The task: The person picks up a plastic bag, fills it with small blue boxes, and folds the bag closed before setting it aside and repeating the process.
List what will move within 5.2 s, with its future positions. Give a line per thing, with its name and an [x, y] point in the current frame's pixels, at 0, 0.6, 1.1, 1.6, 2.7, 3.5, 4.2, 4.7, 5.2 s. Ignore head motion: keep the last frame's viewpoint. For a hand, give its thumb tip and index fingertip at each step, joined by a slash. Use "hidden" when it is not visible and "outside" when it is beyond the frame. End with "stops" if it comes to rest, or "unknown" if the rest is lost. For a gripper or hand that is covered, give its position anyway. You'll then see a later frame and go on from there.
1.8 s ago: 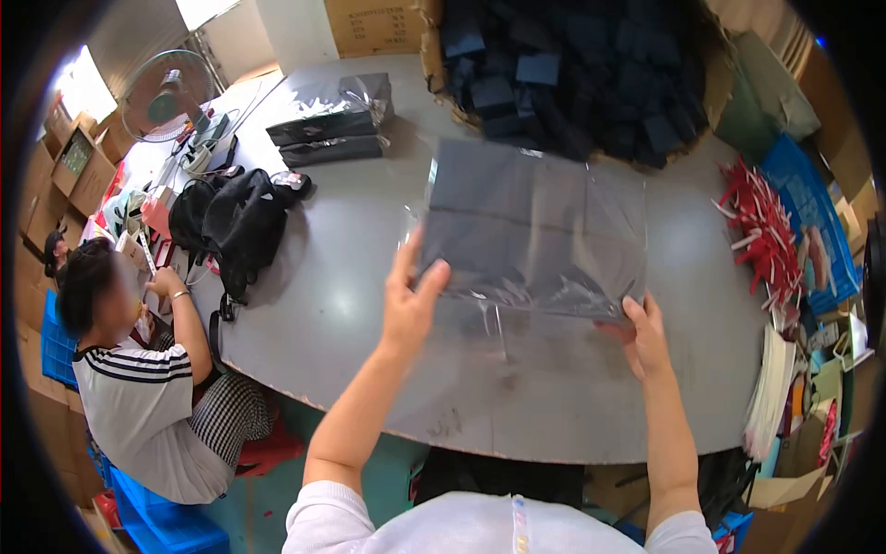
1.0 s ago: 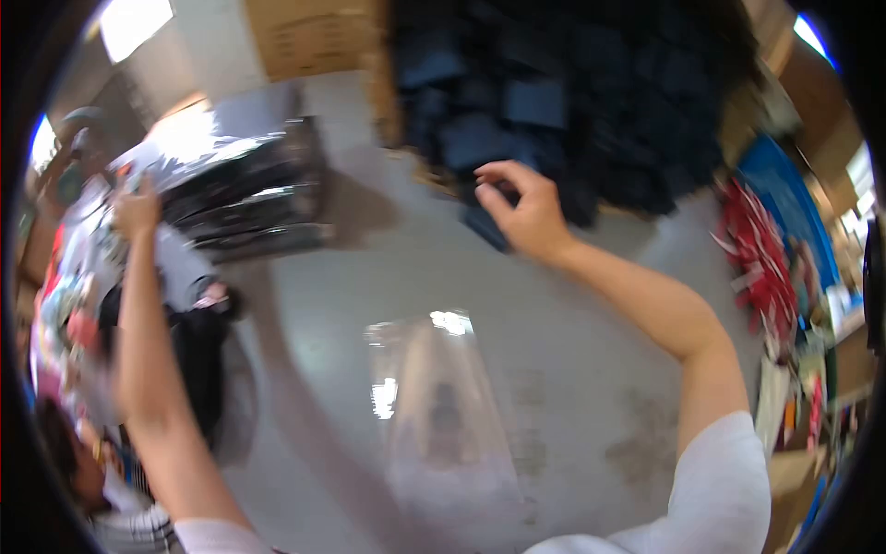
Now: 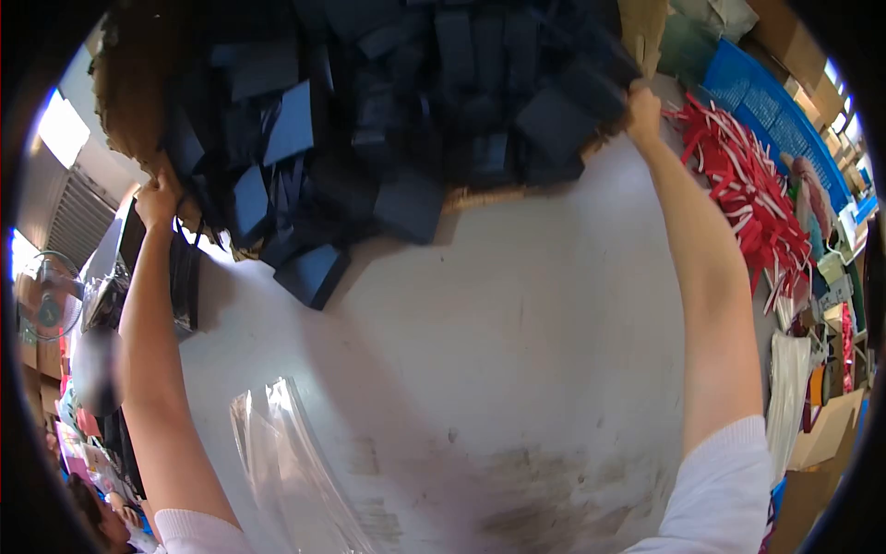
large cardboard carton of blue boxes: [381, 104] [368, 83] outside stops
clear plastic bag: [293, 471] [293, 471] [293, 471] [293, 471] [335, 521] [309, 523] [246, 534] [308, 538] [309, 509]
small blue box with ribbon: hidden hidden [453, 527] [477, 539] outside outside outside outside [459, 546]
small blue box with ribbon: hidden hidden [620, 479] [592, 468] [459, 546] [459, 546] [459, 546] [459, 546] [455, 540]
left hand: [167, 167]/[164, 180] [215, 278]/[187, 276] [342, 522]/[343, 503] [458, 522]/[449, 503] outside outside outside outside outside/[319, 551]
right hand: [619, 90]/[631, 98] [616, 201]/[613, 197] [681, 437]/[650, 417] [637, 464]/[593, 445] outside [360, 529]/[373, 534] outside outside [451, 545]/[472, 535]

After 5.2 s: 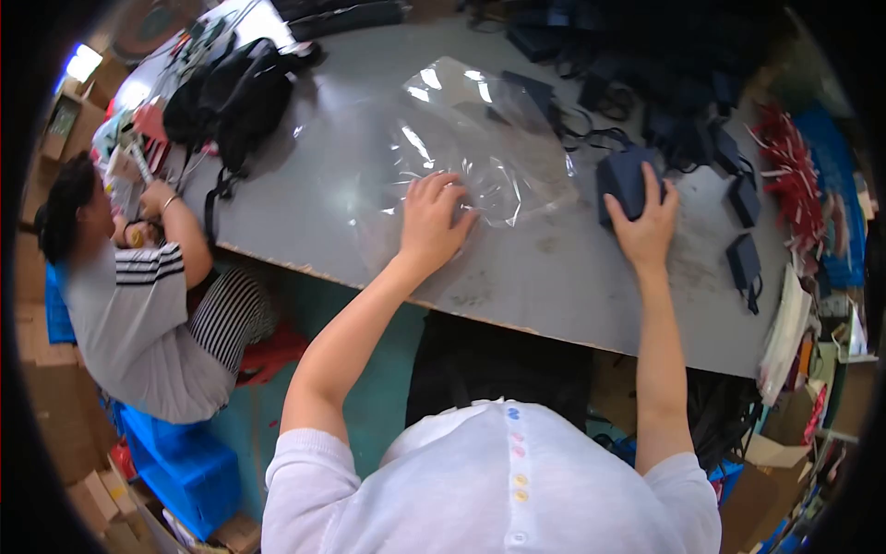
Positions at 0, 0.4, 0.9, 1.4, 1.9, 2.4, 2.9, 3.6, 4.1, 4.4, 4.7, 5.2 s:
clear plastic bag: [464, 159] [440, 167] [489, 157] [452, 185] [504, 198] [437, 240] [478, 221] [478, 221] [478, 221] [478, 221] [466, 222] [473, 242]
small blue box with ribbon: [616, 205] [617, 206] [698, 255] [505, 284] [507, 158] [517, 149] stops
small blue box with ribbon: [631, 177] [631, 186] [717, 224] [512, 266] [526, 138] [514, 131] stops
small blue box with ribbon: hidden hidden [660, 126] [660, 126] [660, 126] [660, 126] [673, 134] [651, 245] [641, 238] [636, 248] [623, 247] [621, 323]
small blue box with ribbon: [743, 260] [743, 260] [743, 260] [743, 260] [743, 260] [743, 260] [745, 229] [732, 253] [710, 261] [673, 219] [648, 233] [648, 292]
left hand: [474, 211]/[470, 185] [458, 204]/[463, 190] [512, 233]/[515, 215] [566, 216]/[569, 189] [453, 197]/[435, 192] [327, 228]/[319, 218] [695, 168]/[702, 116] [622, 271]/[659, 224] [640, 275]/[643, 200] [581, 309]/[604, 256] [448, 269]/[446, 256] [466, 253]/[457, 256]
right hand: [615, 197]/[652, 164] [614, 218]/[645, 172] [720, 287]/[704, 218] [513, 285]/[524, 220] [509, 181]/[546, 124] [500, 243]/[519, 183] [740, 252]/[752, 209] [722, 263]/[746, 237] [711, 260]/[723, 234] [656, 246]/[697, 219] [634, 275]/[665, 222] [659, 357]/[644, 283]

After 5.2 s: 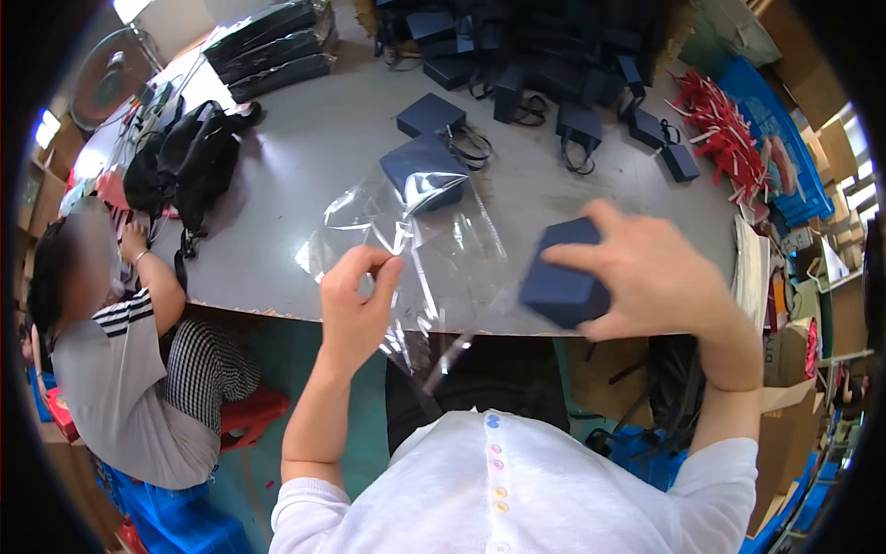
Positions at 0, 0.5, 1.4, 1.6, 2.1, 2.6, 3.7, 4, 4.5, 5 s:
clear plastic bag: [408, 256] [369, 237] [406, 227] [406, 227] [406, 227] [406, 227] [392, 247] [379, 244] [387, 244] [422, 238]
small blue box with ribbon: [556, 298] [368, 281] [391, 209] stops
small blue box with ribbon: [574, 263] [381, 252] [388, 188] stops
small blue box with ribbon: [431, 118] [431, 118] [431, 118] [431, 118] [448, 81] [563, 210] [589, 265] [389, 317] [363, 287] [403, 277]
small blue box with ribbon: [579, 125] [579, 125] [579, 125] [573, 123] [611, 172] [614, 195] [605, 231] [398, 284] [365, 260] [409, 253]
left hand: [401, 264]/[394, 268] [343, 298]/[289, 289] [367, 308]/[352, 287] [360, 170]/[377, 138] [438, 114]/[442, 66] [580, 260]/[552, 198] [377, 305]/[379, 275] [345, 313]/[343, 307] [335, 324]/[333, 326] [418, 322]/[415, 324]
right hand: [600, 318]/[567, 255] [382, 297]/[380, 229] [461, 265]/[444, 224] [595, 142]/[563, 115] [625, 191]/[623, 143] [625, 201]/[638, 189] [624, 274]/[593, 215] [426, 333]/[389, 274] [362, 311]/[362, 247] [405, 295]/[419, 234]

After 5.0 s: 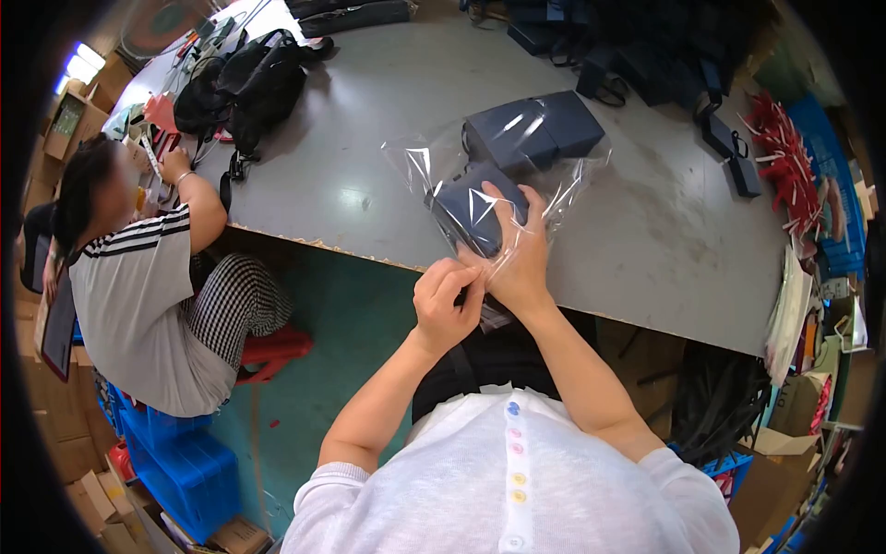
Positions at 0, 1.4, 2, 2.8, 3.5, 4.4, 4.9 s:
clear plastic bag: [498, 187] [527, 155] [503, 103] [504, 110] [504, 110] [506, 140] [502, 127]
small blue box with ribbon: [471, 224] [427, 104] stops
small blue box with ribbon: [479, 202] [426, 85] stops
small blue box with ribbon: [743, 176] [743, 176] [745, 171] [695, 120] [676, 136] [702, 207] [550, 152]
small blue box with ribbon: [718, 136] [718, 136] [718, 136] [735, 126] [672, 118] [714, 189] [561, 139]
left hand: [482, 272]/[480, 273] [592, 225]/[604, 200] [532, 183]/[525, 144] [531, 251]/[533, 210] [546, 193]/[553, 164] [506, 149]/[522, 126] [544, 195]/[549, 172]
right hand: [471, 243]/[499, 181] [574, 211]/[612, 173] [743, 189]/[760, 168] [743, 142]/[747, 126] [687, 145]/[690, 108] [730, 233]/[712, 178] [544, 174]/[573, 123]

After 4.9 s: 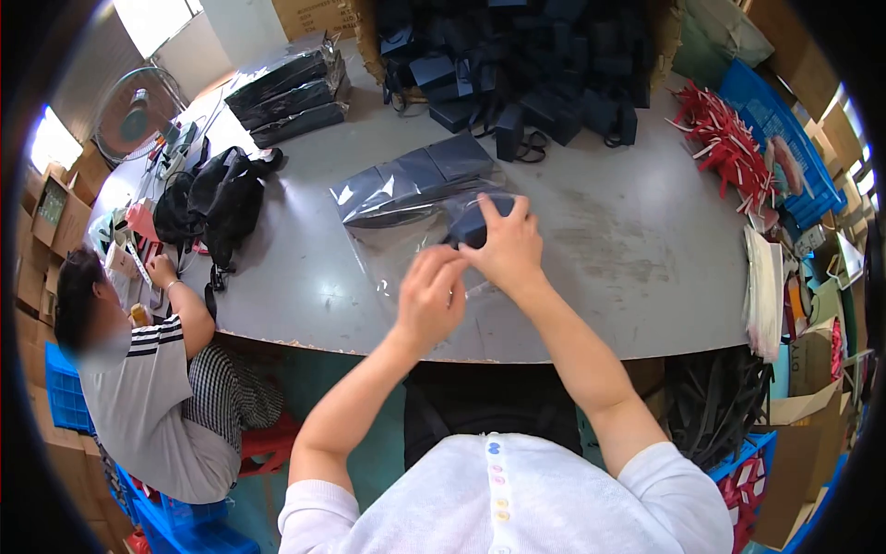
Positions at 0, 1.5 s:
left hand: [465, 274]/[465, 254] [490, 240]/[458, 227]
right hand: [469, 252]/[485, 200] [565, 143]/[573, 127]

